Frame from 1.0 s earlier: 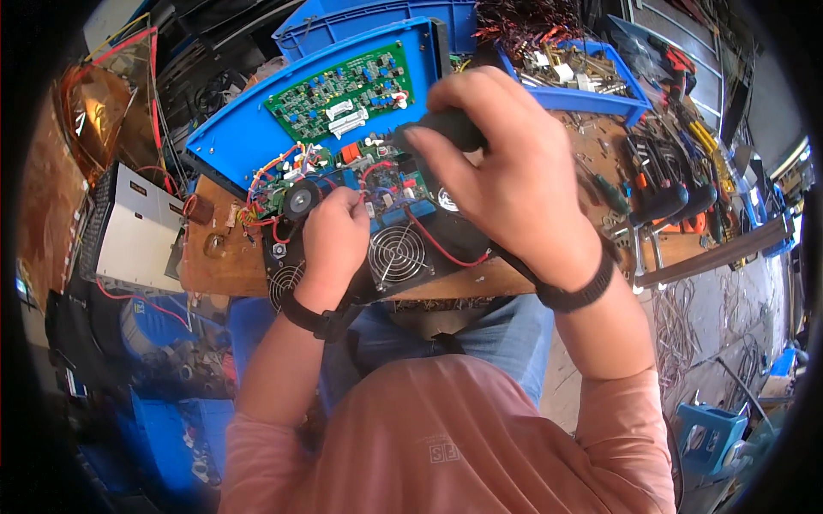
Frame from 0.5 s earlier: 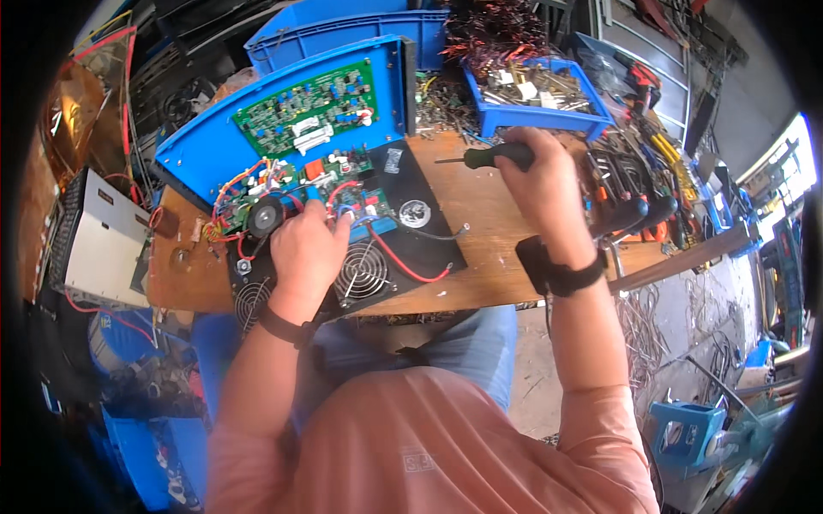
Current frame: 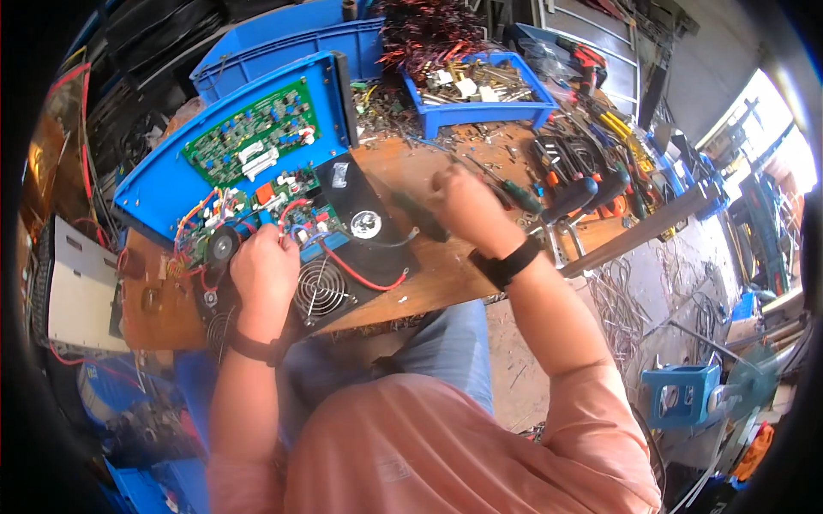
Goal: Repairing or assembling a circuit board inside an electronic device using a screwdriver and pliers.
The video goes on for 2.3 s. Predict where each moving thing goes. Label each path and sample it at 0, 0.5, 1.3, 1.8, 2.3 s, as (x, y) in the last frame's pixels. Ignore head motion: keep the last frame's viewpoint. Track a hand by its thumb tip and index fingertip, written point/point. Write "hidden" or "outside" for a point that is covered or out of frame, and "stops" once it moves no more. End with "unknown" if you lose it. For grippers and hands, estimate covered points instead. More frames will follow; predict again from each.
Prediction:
long-nose pliers with red and grey handles: (486, 184) (467, 177) (432, 161) (218, 190) (420, 149)
right hand: (438, 199)/(444, 191) (485, 188)/(493, 182) (475, 171)/(447, 173) (392, 174)/(377, 175) (481, 126)/(454, 137)

